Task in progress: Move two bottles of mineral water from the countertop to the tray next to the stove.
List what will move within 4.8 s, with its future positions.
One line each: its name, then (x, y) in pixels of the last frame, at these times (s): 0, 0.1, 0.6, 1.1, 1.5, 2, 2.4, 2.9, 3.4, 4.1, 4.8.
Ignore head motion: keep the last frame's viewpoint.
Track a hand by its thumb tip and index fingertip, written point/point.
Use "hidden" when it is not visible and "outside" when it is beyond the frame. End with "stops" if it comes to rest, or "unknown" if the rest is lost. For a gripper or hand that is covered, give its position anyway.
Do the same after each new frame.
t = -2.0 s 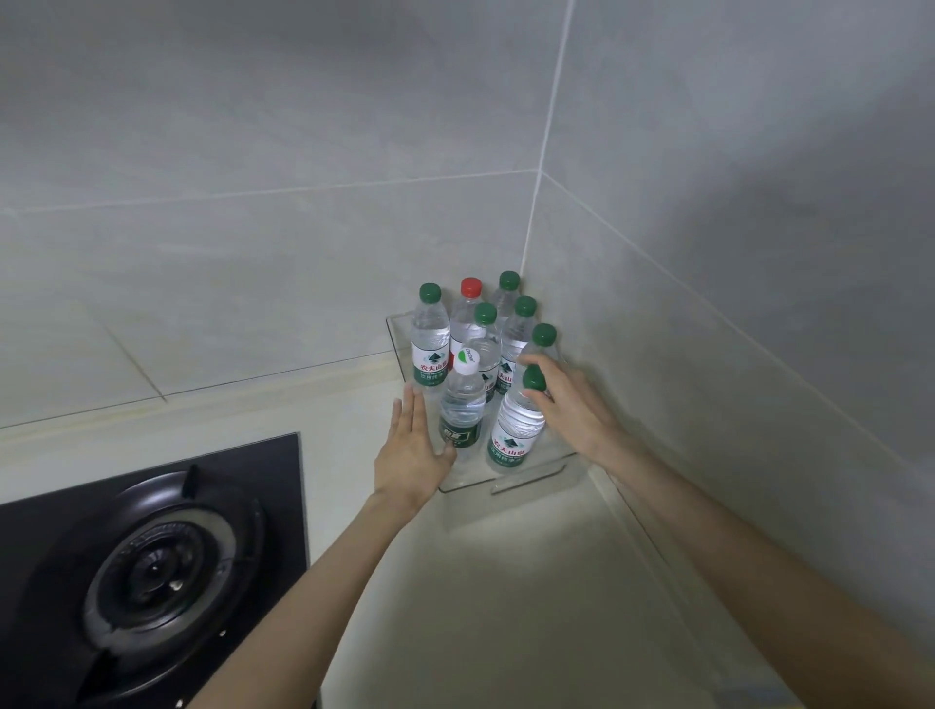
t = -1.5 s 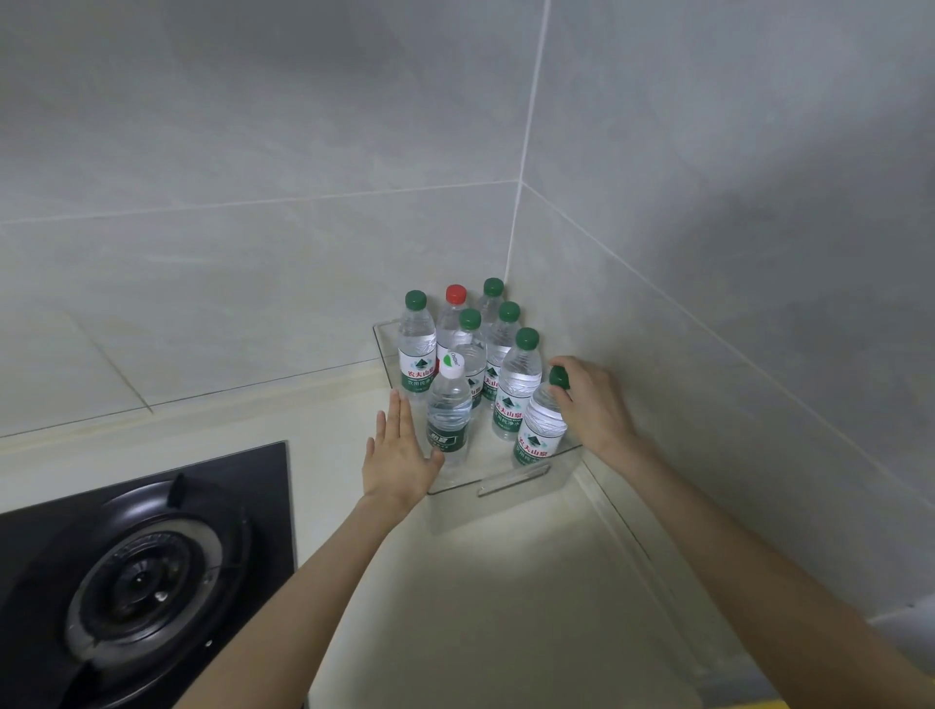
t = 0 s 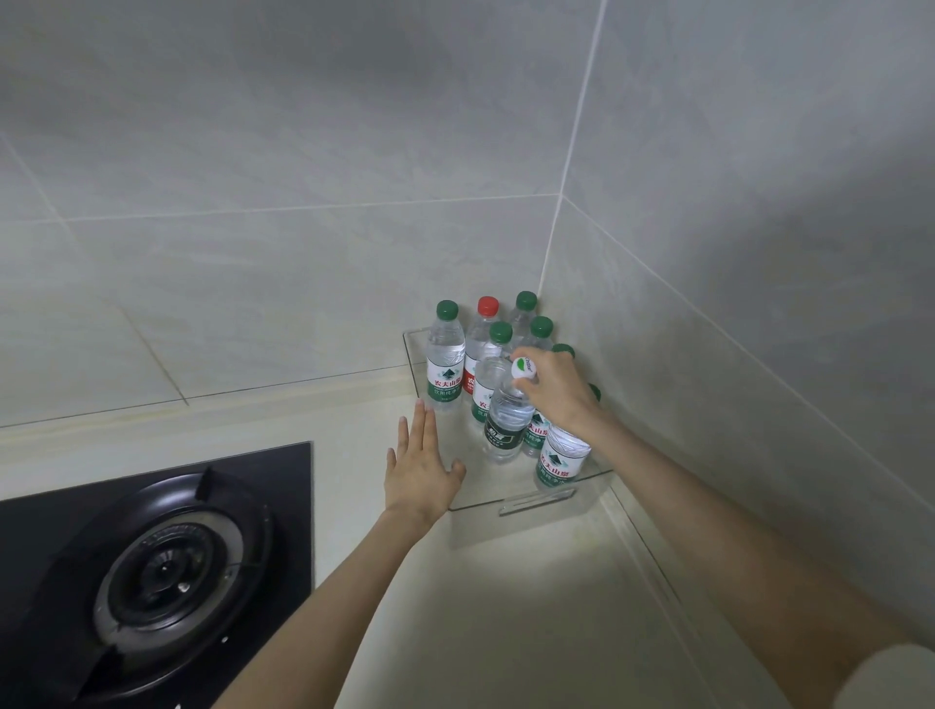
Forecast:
left hand: (456, 457)/(425, 406) (456, 456)/(425, 406) (436, 447)/(424, 406) (349, 468)/(343, 418) (130, 643)/(115, 566) unknown
right hand: (519, 383)/(513, 360) (518, 381)/(512, 359) (526, 372)/(514, 336) (452, 432)/(441, 386) (294, 552)/(269, 504) outside unknown

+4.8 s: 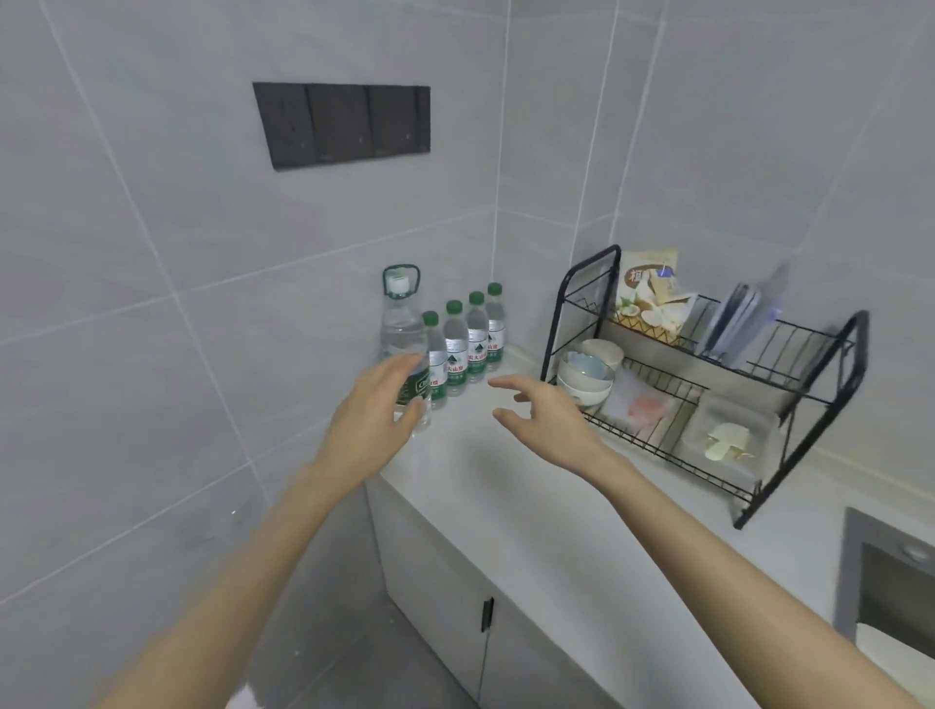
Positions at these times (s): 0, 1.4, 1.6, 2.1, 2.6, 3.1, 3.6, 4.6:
green-capped water bottle: (434, 360) (464, 363) (509, 379) (562, 402) (561, 402) (562, 401) (567, 416) (587, 414)
green-capped water bottle: (456, 348) (456, 348) (456, 348) (455, 358) (471, 366) (528, 399) (533, 415) (542, 403)
left hand: (414, 400)/(418, 354) (423, 314)/(434, 285) (462, 326)/(472, 294) (465, 319)/(448, 296) (476, 329)/(476, 314) (537, 360)/(536, 341) (531, 418)/(533, 385) (543, 401)/(543, 385)
right hand: (496, 409)/(489, 378) (466, 336)/(473, 318) (507, 346)/(514, 330) (565, 372)/(569, 352) (564, 373)/(569, 354) (566, 375)/(569, 352) (548, 418)/(571, 393) (561, 409)/(586, 394)

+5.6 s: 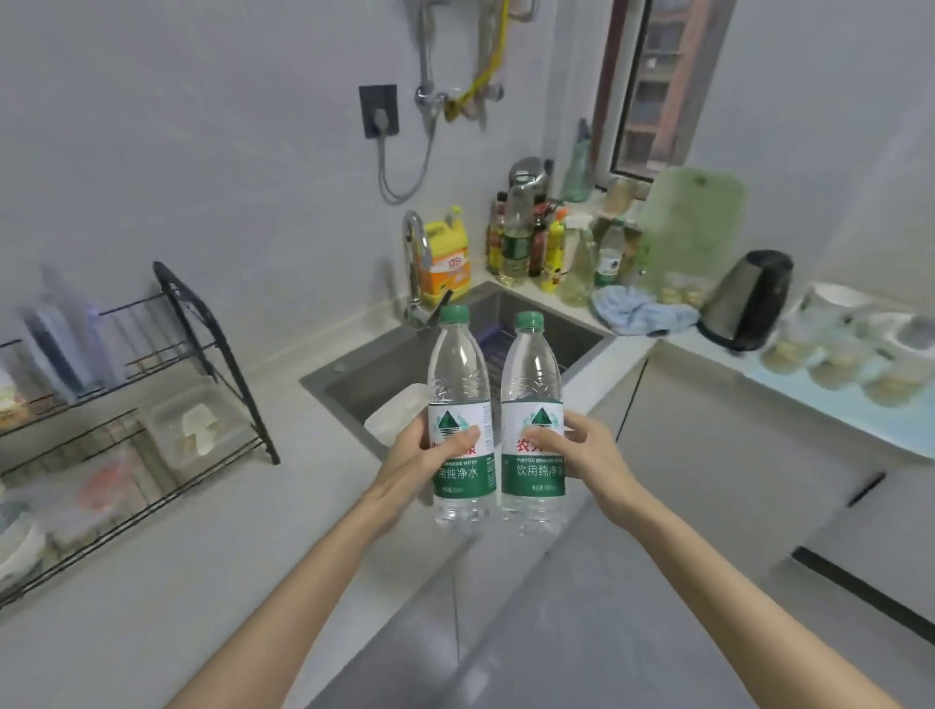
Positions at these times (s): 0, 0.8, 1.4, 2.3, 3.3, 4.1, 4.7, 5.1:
green-capped water bottle: (532, 424) outside outside outside outside outside outside outside
green-capped water bottle: (460, 418) outside outside outside outside outside outside outside
left hand: (487, 437)/(472, 413) outside outside outside outside outside outside outside
right hand: (522, 433)/(521, 420) outside outside outside outside outside outside outside

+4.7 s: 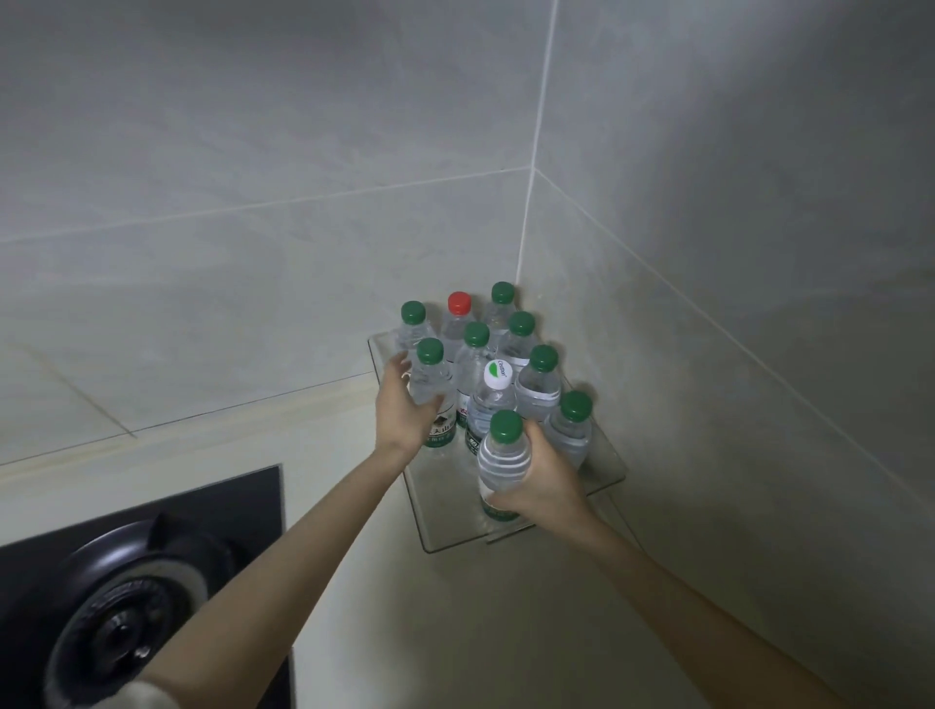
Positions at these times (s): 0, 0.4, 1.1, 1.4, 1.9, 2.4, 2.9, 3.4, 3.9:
green-capped water bottle: (503, 465) (496, 465) (493, 470) (456, 468) (440, 440) stops
left hand: (445, 396)/(405, 355) (430, 491)/(397, 432) (435, 514)/(402, 436) (438, 516)/(404, 437) (439, 513)/(404, 437) (438, 515)/(404, 439) (397, 512)/(384, 443) (181, 664)/(176, 591) outside
right hand: (484, 496)/(503, 441) (476, 490)/(504, 432) (489, 434)/(482, 430) (450, 433)/(444, 425) (438, 418)/(425, 386) (445, 413)/(434, 381) (439, 422)/(436, 366) (276, 629)/(256, 575) outside

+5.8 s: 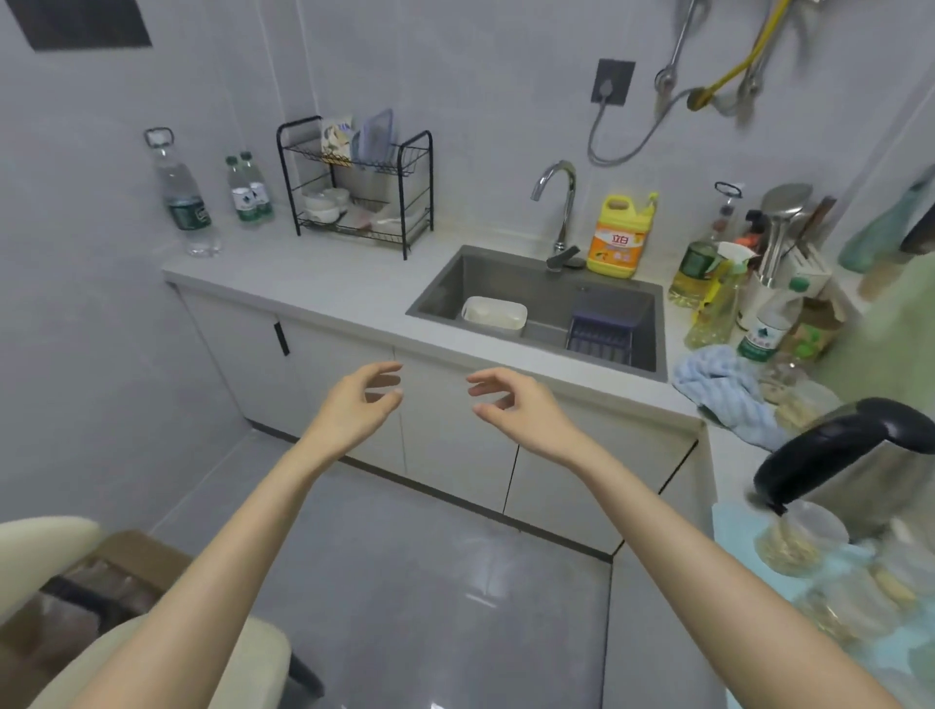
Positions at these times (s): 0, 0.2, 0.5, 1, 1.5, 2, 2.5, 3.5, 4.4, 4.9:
green-capped water bottle: (243, 193) (243, 193) (243, 193) (243, 193) (243, 193) (232, 184) (244, 202) (315, 224) stops
left hand: (401, 386)/(401, 360) (346, 339)/(347, 317) (269, 280)/(272, 265) (215, 232)/(217, 222) (212, 182)/(206, 175) (230, 169)/(217, 163) (237, 168)/(230, 172) (305, 189)/(309, 187) (256, 167)/(240, 166) (254, 169)/(251, 172)
right hand: (476, 406)/(466, 379) (417, 351)/(407, 331) (330, 288)/(325, 273) (266, 230)/(260, 219) (251, 186)/(246, 175) (257, 175)/(256, 170) (267, 182)/(265, 175) (306, 207)/(312, 195) (289, 202)/(301, 197) (290, 202)/(301, 194)

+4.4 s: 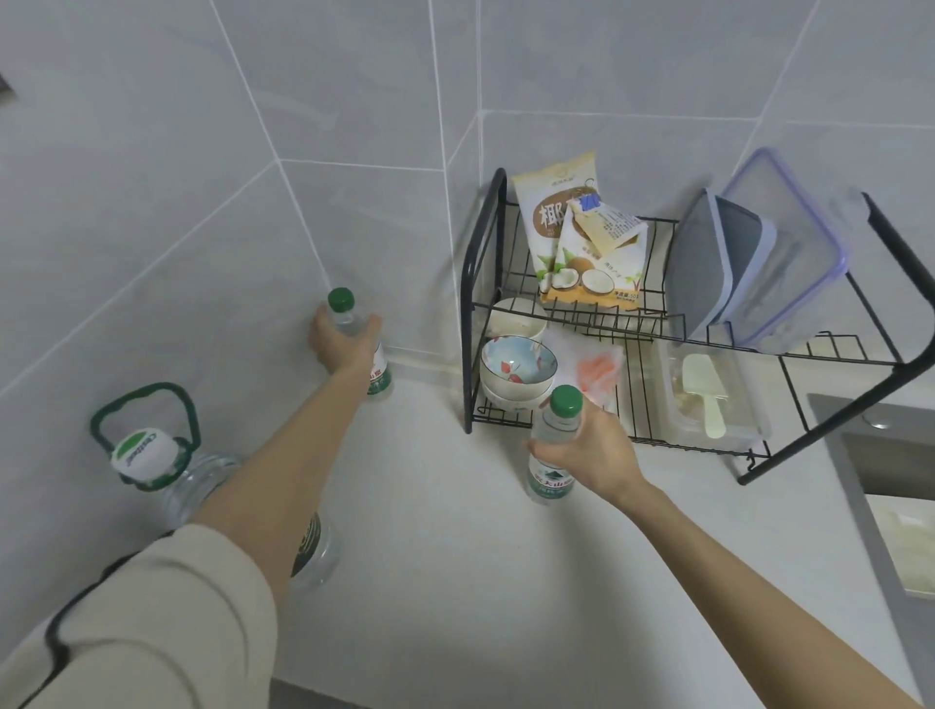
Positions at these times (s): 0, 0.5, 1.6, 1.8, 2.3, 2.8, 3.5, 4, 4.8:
green-capped water bottle: (555, 446) (553, 442) (560, 448) (561, 449) (581, 476) (649, 518) outside hidden hidden
green-capped water bottle: (361, 346) (373, 358) (478, 434) (478, 433) (496, 448) (565, 489) outside outside hidden
left hand: (382, 316)/(336, 308) (380, 323)/(366, 323) (507, 466)/(478, 407) (507, 470)/(478, 413) (535, 478)/(499, 431) (610, 543)/(571, 477) outside unknown
right hand: (528, 445)/(547, 417) (526, 437)/(547, 411) (541, 484)/(561, 433) (540, 481)/(563, 434) (564, 498)/(600, 457) (633, 556)/(664, 495) outside unknown

